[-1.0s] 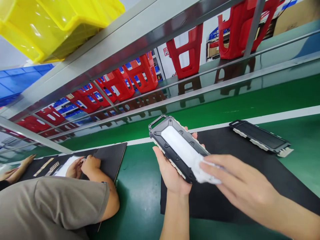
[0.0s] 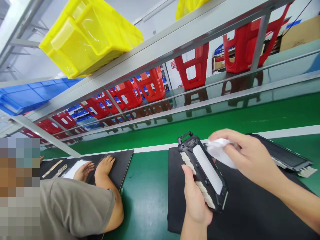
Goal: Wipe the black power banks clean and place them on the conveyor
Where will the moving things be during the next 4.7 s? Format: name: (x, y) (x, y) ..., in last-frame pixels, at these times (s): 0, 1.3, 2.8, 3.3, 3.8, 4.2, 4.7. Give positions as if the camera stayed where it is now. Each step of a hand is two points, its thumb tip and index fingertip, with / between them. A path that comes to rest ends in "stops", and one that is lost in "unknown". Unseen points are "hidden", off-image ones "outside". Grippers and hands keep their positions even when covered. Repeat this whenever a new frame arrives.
black solar power bank: (202, 172) (227, 162) (225, 172) (224, 176) (210, 168) (209, 165) (211, 174)
white wiping cloth: (221, 151) (291, 212) (295, 224) (216, 136) (257, 189) (211, 185) (259, 178)
left hand: (183, 161)/(210, 159) (282, 204)/(175, 153) (189, 160)/(199, 156) (195, 162)/(193, 155) (188, 160)/(191, 155) (188, 162)/(190, 154) (191, 163)/(183, 157)
right hand: (222, 142)/(212, 146) (262, 167)/(236, 164) (255, 169)/(237, 172) (221, 135)/(212, 139) (270, 181)/(244, 185) (225, 183)/(207, 186) (232, 158)/(260, 176)

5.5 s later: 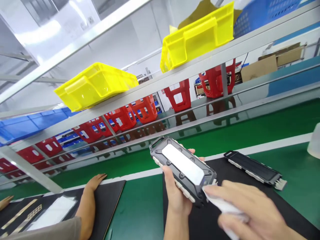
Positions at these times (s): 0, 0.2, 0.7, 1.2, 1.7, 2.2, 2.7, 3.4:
black solar power bank: (183, 168) (176, 150) (181, 79) outside outside outside hidden (211, 162)
white wiping cloth: (226, 210) (230, 173) (237, 116) (221, 27) outside outside outside (254, 204)
left hand: (162, 161)/(185, 149) (155, 142)/(181, 127) (143, 64)/(187, 49) (194, 28)/outside unknown
right hand: (216, 202)/(208, 197) (217, 156)/(210, 170) (211, 86)/(194, 97) outside/(201, 13) outside outside unknown

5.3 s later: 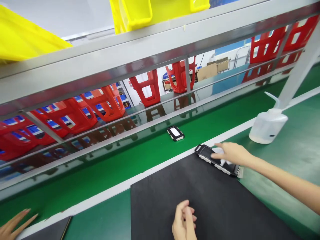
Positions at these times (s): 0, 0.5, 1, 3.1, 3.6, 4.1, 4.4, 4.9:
black solar power bank: (218, 161) (215, 178) outside outside outside outside outside outside
white wiping cloth: (222, 155) (231, 179) (251, 227) outside outside outside outside outside
left hand: (187, 205)/(188, 203) (216, 216)/(202, 187) outside/(214, 229) outside outside outside outside outside
right hand: (212, 152)/(212, 147) (234, 197)/(227, 179) (230, 223)/(210, 209) outside outside outside outside (218, 230)/outside

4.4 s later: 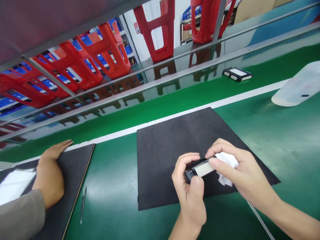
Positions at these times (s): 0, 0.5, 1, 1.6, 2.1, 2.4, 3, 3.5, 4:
black solar power bank: (202, 169) (199, 163) (196, 159) (195, 161) (212, 168) (209, 159) (203, 166) (201, 167) (204, 173)
white wiping cloth: (226, 167) (219, 158) (216, 154) (215, 149) (212, 146) (237, 165) (218, 152) (217, 148) (226, 147)
left hand: (198, 173)/(201, 160) (189, 158)/(200, 159) (193, 151)/(198, 153) (206, 166)/(196, 144) (244, 204)/(195, 137) (236, 168)/(185, 142) (184, 144)/(191, 157) (183, 149)/(188, 160) (187, 154)/(192, 167)
right hand: (206, 157)/(208, 163) (201, 149)/(207, 158) (198, 147)/(205, 152) (195, 144)/(202, 150) (204, 149)/(198, 145) (226, 150)/(214, 152) (213, 137)/(214, 155) (213, 136)/(208, 136) (200, 150)/(201, 152)

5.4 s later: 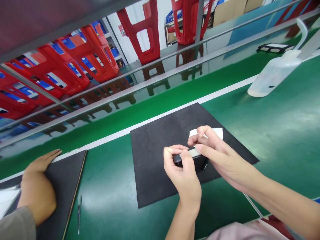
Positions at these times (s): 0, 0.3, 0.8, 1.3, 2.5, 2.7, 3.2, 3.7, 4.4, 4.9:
black solar power bank: (194, 159) (193, 160) (192, 158) (191, 155) (193, 155) (192, 155) (193, 156) (195, 156) (195, 162) (199, 167)
left hand: (182, 150)/(184, 156) (189, 147)/(184, 157) (183, 148)/(183, 147) (179, 145)/(182, 144) (185, 146)/(181, 142) (186, 146)/(181, 141) (187, 146)/(188, 140) (196, 149)/(197, 143) (183, 148)/(190, 151) (183, 159)/(193, 160)
right hand: (194, 144)/(200, 141) (193, 144)/(199, 143) (198, 144)/(192, 144) (195, 139)/(193, 145) (196, 140)/(196, 144) (194, 138)/(196, 144) (197, 144)/(196, 145) (200, 147)/(195, 147) (202, 157)/(197, 154) (204, 150)/(203, 153)

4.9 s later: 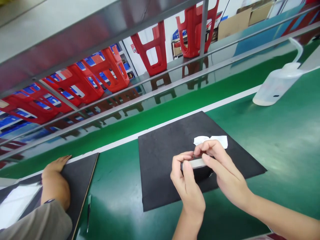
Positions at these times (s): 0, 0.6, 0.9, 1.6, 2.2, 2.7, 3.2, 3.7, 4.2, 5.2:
black solar power bank: (199, 168) (201, 172) (198, 167) (175, 147) (167, 147) (183, 160) (178, 158) (174, 161) hidden (190, 169)
white wiping cloth: (211, 141) (211, 141) (211, 141) (205, 146) (206, 143) (157, 149) (174, 134) (197, 137) (189, 142) (200, 136)
left hand: (185, 160)/(194, 162) (211, 208)/(210, 187) unknown
right hand: (203, 152)/(203, 155) (218, 153)/(198, 152) (206, 151)/(193, 139) (207, 142)/(202, 144) (216, 142)/(202, 143) (169, 142)/(158, 145) (191, 124)/(175, 127) (197, 130)/(192, 134) (195, 143)/(181, 148) (209, 219)/(174, 141)

